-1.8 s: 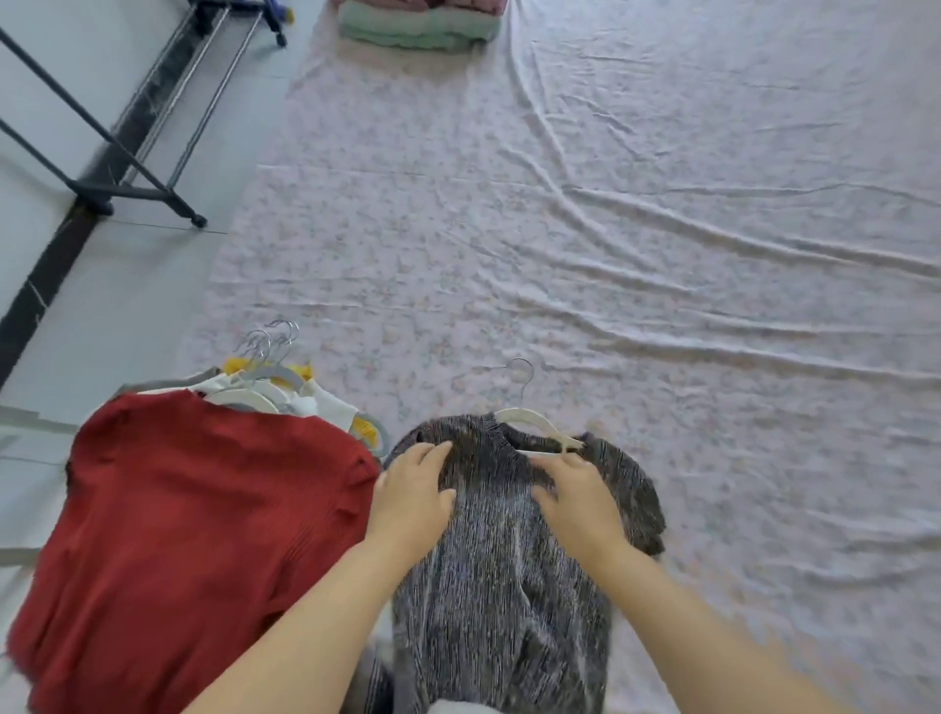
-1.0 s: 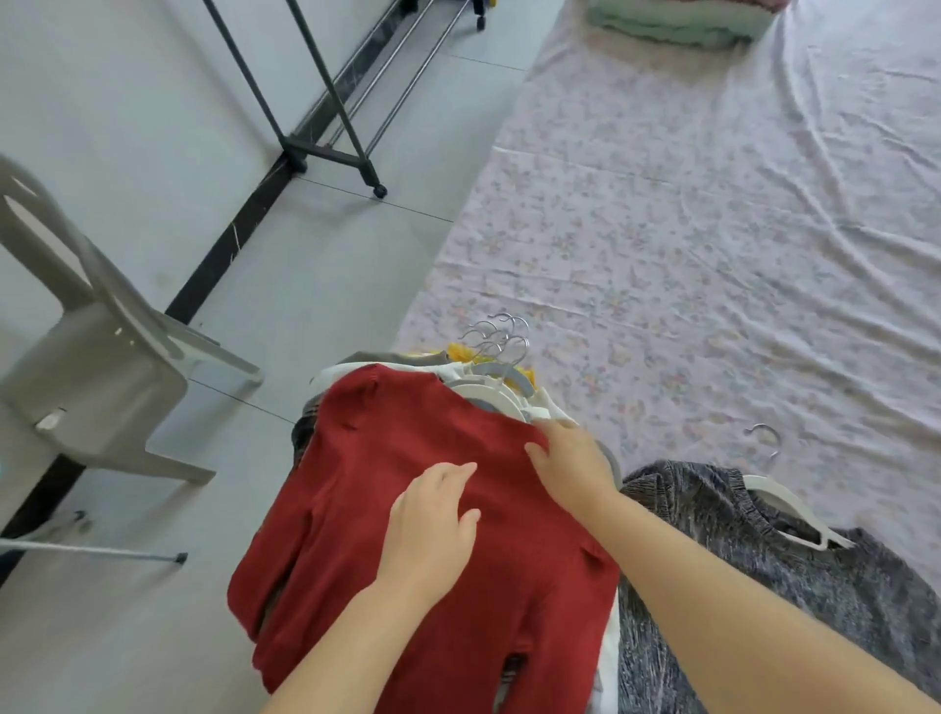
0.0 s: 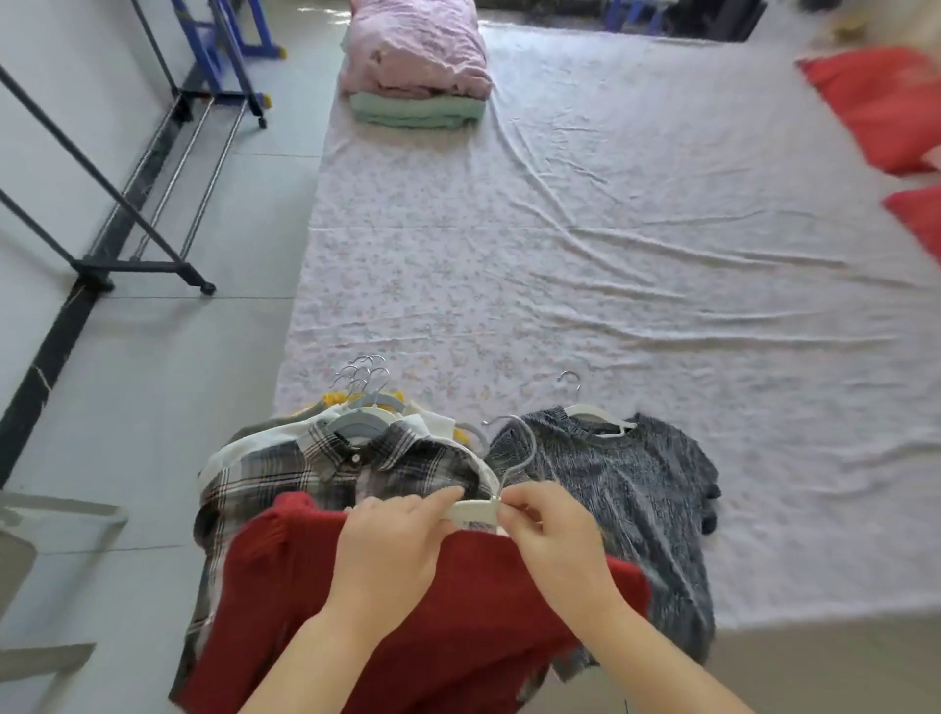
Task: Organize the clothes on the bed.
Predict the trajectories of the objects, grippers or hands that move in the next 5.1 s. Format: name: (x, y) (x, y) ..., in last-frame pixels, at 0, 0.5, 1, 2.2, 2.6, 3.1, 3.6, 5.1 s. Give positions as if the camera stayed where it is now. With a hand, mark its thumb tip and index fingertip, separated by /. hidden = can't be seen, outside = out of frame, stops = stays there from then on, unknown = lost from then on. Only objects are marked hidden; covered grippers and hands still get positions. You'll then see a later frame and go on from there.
dark red sweater on hanger: (426, 626) outside outside (842, 511) (815, 516) stops
black and white plaid shirt on hanger: (324, 478) (324, 478) (324, 478) (324, 478) (324, 478) (324, 478) (324, 478) (387, 575)
left hand: (452, 524)/(454, 500) outside/(940, 710) outside (849, 392)/(831, 364) (866, 447)/(835, 418) (865, 518)/(825, 487) outside (314, 497)/(301, 470)
right hand: (498, 514)/(491, 505) outside outside (901, 404)/(880, 380) (933, 462)/(904, 440) (915, 500)/(875, 465) (739, 666)/(695, 615) (357, 430)/(363, 408)

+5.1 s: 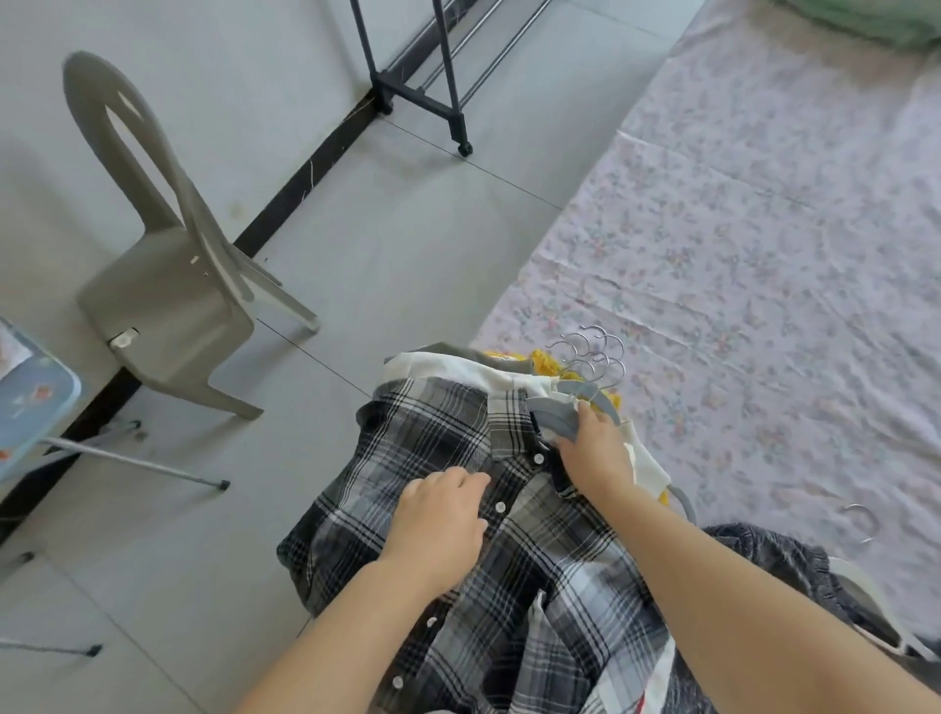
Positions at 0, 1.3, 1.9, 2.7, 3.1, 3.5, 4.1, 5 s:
black and white plaid shirt on hanger: (493, 567) outside outside outside outside outside outside outside
left hand: (486, 504)/(486, 456) outside unknown
right hand: (559, 431)/(576, 405) outside unknown

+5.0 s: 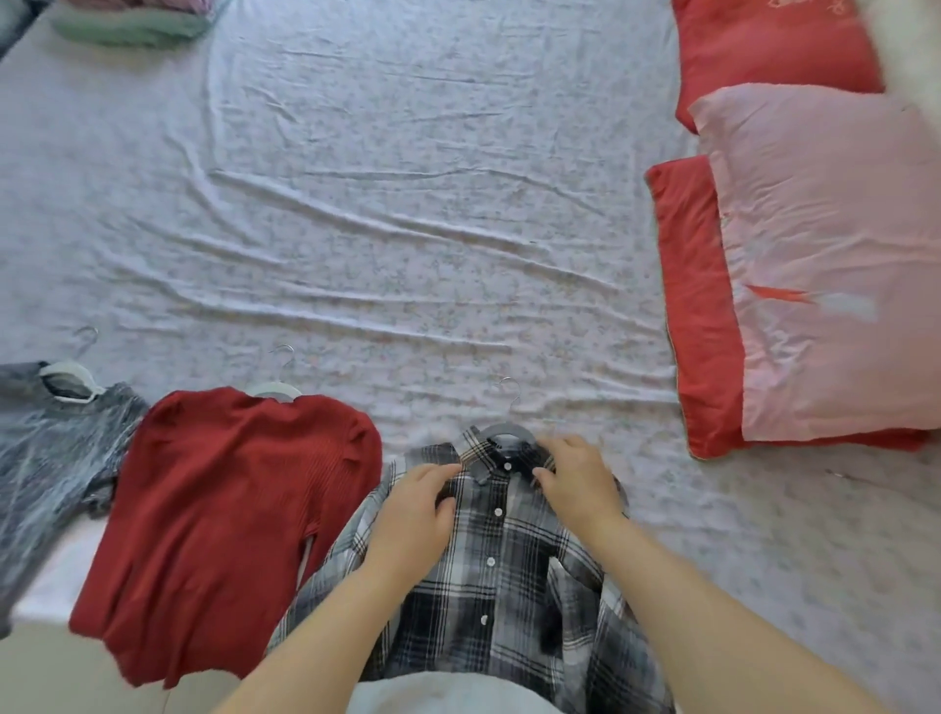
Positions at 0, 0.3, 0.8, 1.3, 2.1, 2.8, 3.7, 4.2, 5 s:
black and white plaid shirt on hanger: (493, 581) (465, 603) stops
left hand: (451, 491)/(458, 455) (438, 499)/(440, 459) (233, 646)/(227, 594) outside outside outside outside outside outside
right hand: (536, 465)/(534, 433) (519, 525)/(521, 490) (359, 590)/(352, 541) outside outside outside outside outside outside

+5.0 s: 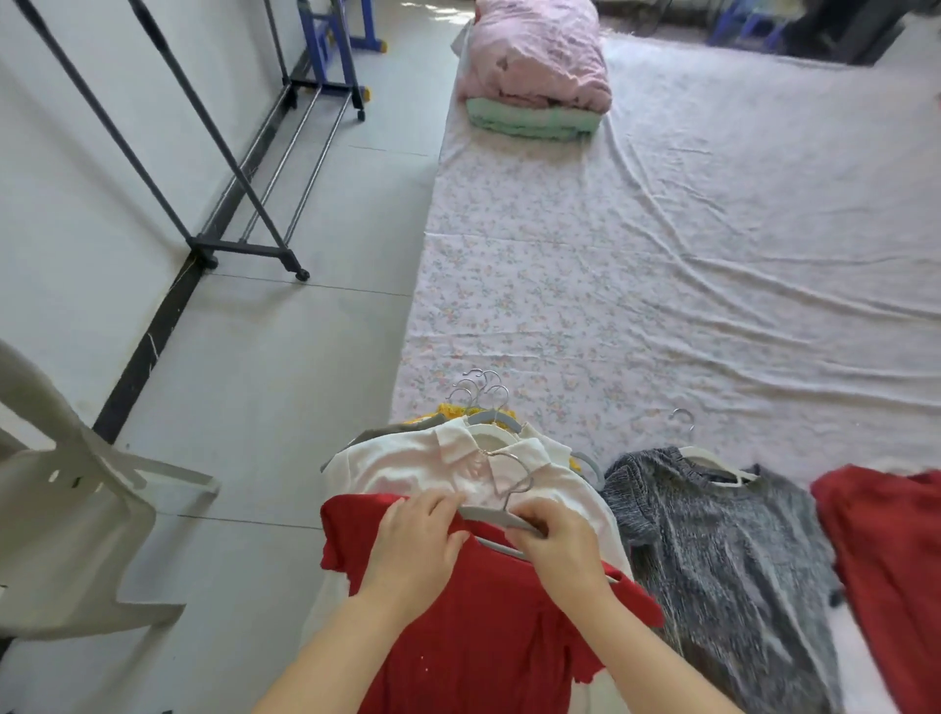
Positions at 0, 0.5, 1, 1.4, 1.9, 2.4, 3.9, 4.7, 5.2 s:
bright red short-sleeved top on hanger: (485, 618) outside outside outside (830, 689) (769, 625) (712, 545) stops
white collared shirt on hanger: (456, 474) (456, 474) (456, 474) (456, 474) (456, 474) (456, 474) (456, 474) (479, 569) (486, 569)
left hand: (468, 524)/(466, 484) outside outside outside outside (838, 504)/(831, 478) (574, 545)/(557, 514) (451, 487)/(447, 462) (460, 477)/(456, 451)
right hand: (509, 535)/(504, 534) outside outside outside outside (897, 521)/(875, 478) (658, 530)/(640, 497) (500, 442)/(497, 424) (504, 447)/(501, 445)

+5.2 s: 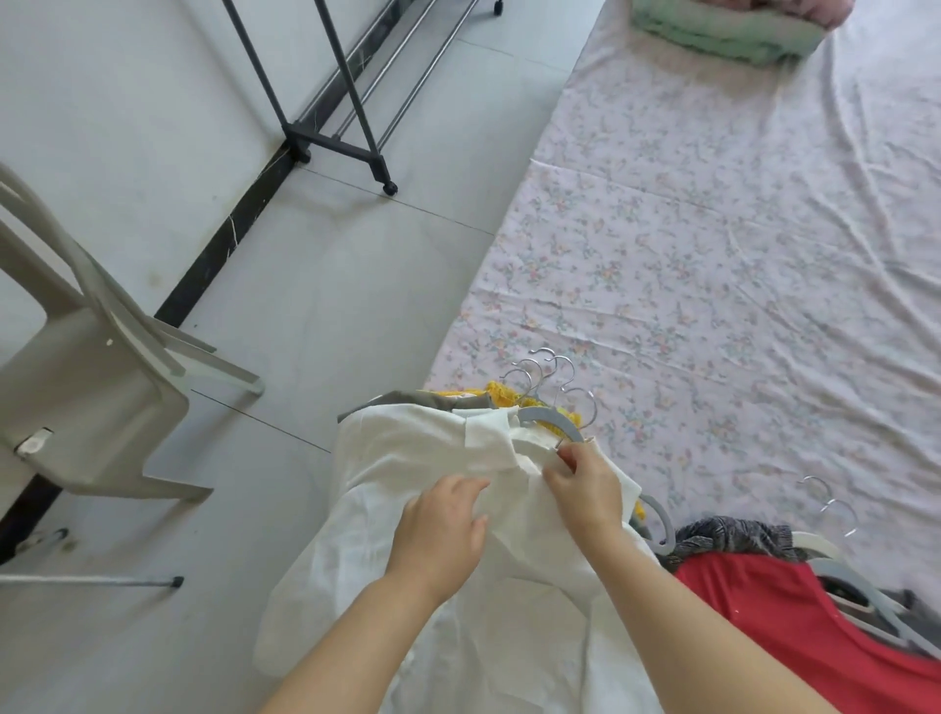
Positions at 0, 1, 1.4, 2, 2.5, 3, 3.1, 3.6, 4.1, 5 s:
white collared shirt on hanger: (493, 589) outside outside hidden hidden hidden hidden hidden outside outside
left hand: (483, 498)/(488, 459) outside unknown
right hand: (553, 468)/(550, 464) outside unknown

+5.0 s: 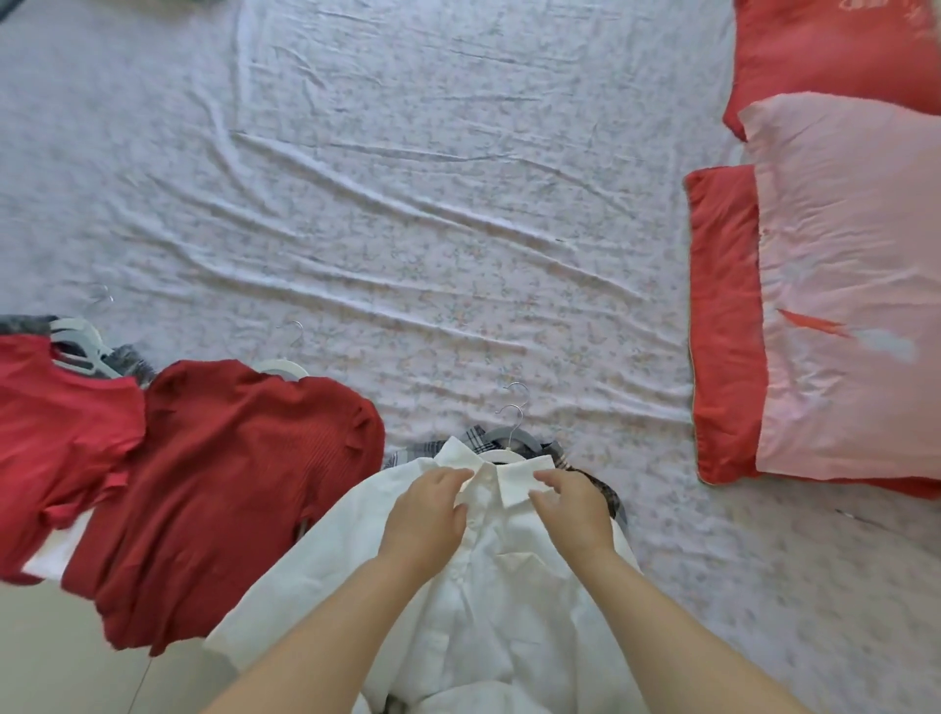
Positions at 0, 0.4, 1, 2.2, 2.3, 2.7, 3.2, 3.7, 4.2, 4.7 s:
white collared shirt on hanger: (485, 589) (440, 601) (440, 601) hidden hidden hidden hidden hidden hidden hidden
left hand: (461, 497)/(470, 461) (399, 531)/(394, 484) outside outside outside outside outside outside outside outside
right hand: (535, 490)/(533, 472) (483, 546)/(485, 514) (191, 690)/(187, 629) outside outside outside outside outside outside outside

